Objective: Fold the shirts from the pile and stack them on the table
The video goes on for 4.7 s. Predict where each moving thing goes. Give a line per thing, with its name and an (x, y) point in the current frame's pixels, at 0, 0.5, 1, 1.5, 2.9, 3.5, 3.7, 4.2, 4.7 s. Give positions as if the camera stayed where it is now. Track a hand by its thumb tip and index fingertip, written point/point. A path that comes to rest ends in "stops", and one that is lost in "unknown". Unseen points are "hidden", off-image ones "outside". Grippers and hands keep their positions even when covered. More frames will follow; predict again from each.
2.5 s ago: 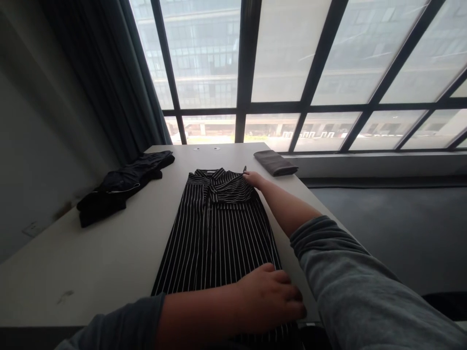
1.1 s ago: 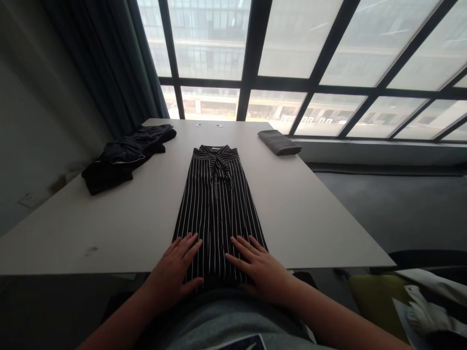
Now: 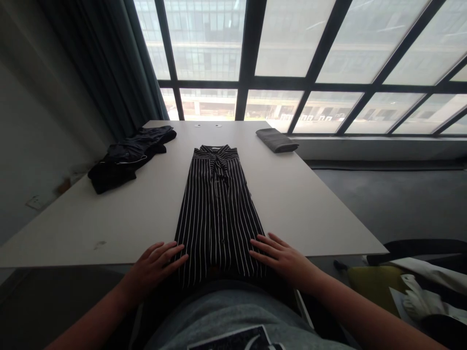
black shirt with white pinstripes: (218, 202) (219, 203) (220, 198) (219, 194) (219, 192) (219, 203) (219, 203) (220, 214) (220, 214)
left hand: (162, 261)/(187, 258) (173, 263)/(190, 262) (174, 229)/(180, 228) (186, 201)/(186, 203) (179, 230)/(189, 225) (162, 251)/(177, 232) (162, 214)/(168, 202) (197, 161)/(194, 154) (202, 160)/(201, 157)
right hand: (270, 261)/(249, 254) (271, 261)/(250, 262) (261, 215)/(259, 220) (251, 196)/(254, 198) (255, 228)/(245, 224) (263, 224)/(255, 212) (260, 193)/(256, 186) (236, 163)/(234, 160) (238, 157)/(235, 154)

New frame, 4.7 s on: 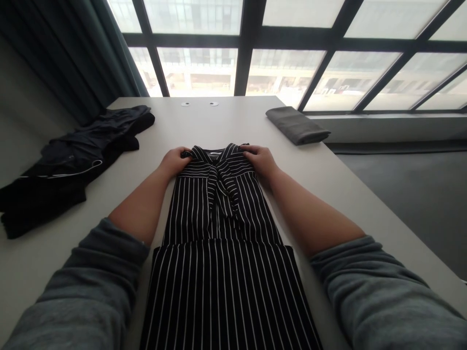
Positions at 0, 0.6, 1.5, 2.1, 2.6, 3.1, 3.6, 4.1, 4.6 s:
left hand: (192, 159)/(191, 154) (183, 177)/(175, 172) (193, 189)/(194, 178) (186, 183)/(187, 175) (191, 191)/(195, 175) (208, 267)/(222, 239) (145, 320)/(169, 301) (153, 337)/(172, 302) (144, 316)/(166, 304)
right hand: (244, 154)/(240, 148) (257, 172)/(262, 164) (238, 192)/(234, 178) (243, 185)/(243, 173) (248, 189)/(245, 172) (248, 269)/(234, 236) (292, 319)/(274, 307) (298, 295)/(278, 278) (297, 292)/(281, 286)

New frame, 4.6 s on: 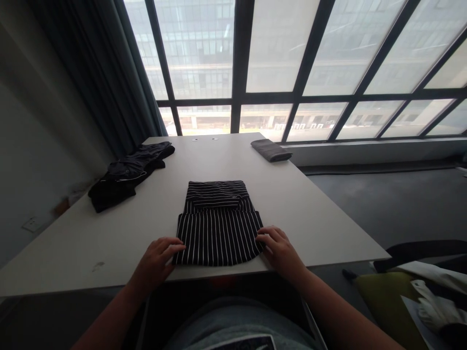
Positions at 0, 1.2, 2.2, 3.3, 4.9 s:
black shirt with white pinstripes: (218, 220) (220, 216) (223, 222) (220, 217) (273, 148)
left hand: (171, 256)/(185, 249) (190, 199)/(189, 200) (213, 206)/(216, 201) (206, 201)/(205, 207) (197, 205)/(197, 209)
right hand: (266, 244)/(256, 239) (247, 196)/(245, 195) (239, 201)/(241, 196) (239, 190)/(230, 191) (282, 156)/(287, 150)

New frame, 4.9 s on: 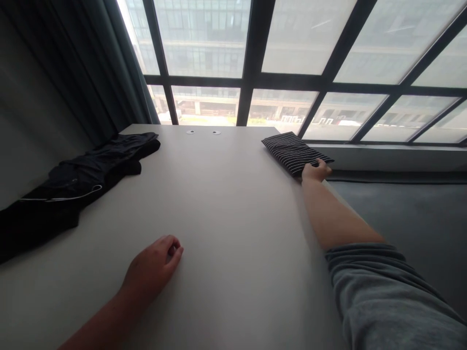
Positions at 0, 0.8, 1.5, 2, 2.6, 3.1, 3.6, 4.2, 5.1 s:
dark gray polo shirt with white trim: (98, 165) (98, 165) (161, 188) (213, 207) (224, 212) (224, 214) (222, 214) (224, 219) (223, 215)
left hand: (178, 248)/(177, 253) (210, 232)/(211, 215) unknown
right hand: (308, 166)/(315, 157) (238, 218)/(241, 203) (225, 261)/(221, 238) (235, 245)/(241, 213) (256, 236)/(253, 222) (251, 269)/(239, 254) (248, 254)/(247, 254) (252, 242)/(258, 233) (250, 253)/(252, 251)

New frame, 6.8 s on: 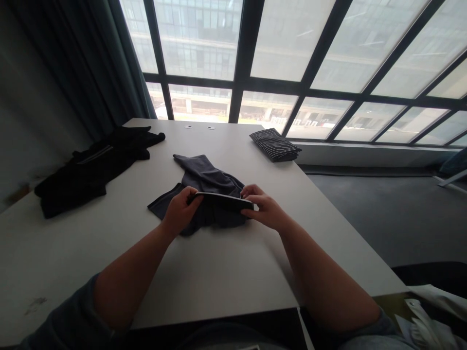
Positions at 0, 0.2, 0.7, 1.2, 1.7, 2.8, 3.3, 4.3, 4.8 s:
left hand: (202, 196)/(197, 198) (206, 205)/(196, 206) (194, 196)/(184, 200) (194, 192)/(194, 188) (197, 197)/(195, 200) (212, 218)/(221, 208) (210, 230)/(214, 228) (198, 200)/(194, 200) (213, 227)/(213, 221)
right hand: (241, 212)/(244, 210) (244, 200)/(246, 200) (245, 199)/(257, 204) (243, 208)/(247, 202) (244, 214)/(253, 209) (234, 216)/(241, 209) (241, 220)/(244, 216) (244, 198)/(247, 207) (236, 220)/(236, 224)

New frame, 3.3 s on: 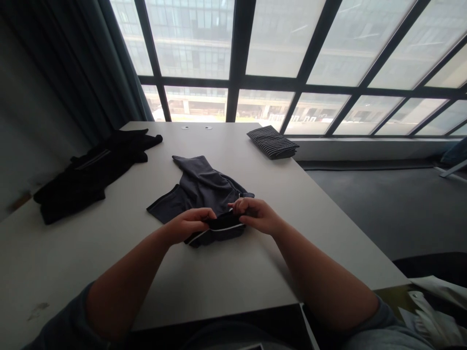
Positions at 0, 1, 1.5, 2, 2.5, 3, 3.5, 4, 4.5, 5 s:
dark gray polo shirt with white trim: (205, 195) (208, 191) (209, 198) (208, 198) (208, 198) (209, 199) (209, 199) (209, 197) (206, 195) (210, 203)
left hand: (209, 229)/(213, 228) (197, 200)/(192, 201) (213, 227)/(212, 221) (205, 215)/(206, 213) (212, 212)/(216, 211) (212, 214)/(218, 199) (206, 207)/(207, 205) (199, 204)/(206, 203) (196, 198)/(192, 193) (190, 220)/(196, 204)
right hand: (239, 219)/(243, 215) (243, 197)/(246, 205) (236, 219)/(235, 223) (241, 210)/(237, 210) (242, 210)/(237, 213) (235, 207)/(234, 209) (237, 207)/(238, 201) (235, 212)/(236, 207) (248, 216)/(230, 202) (238, 241)/(236, 237)

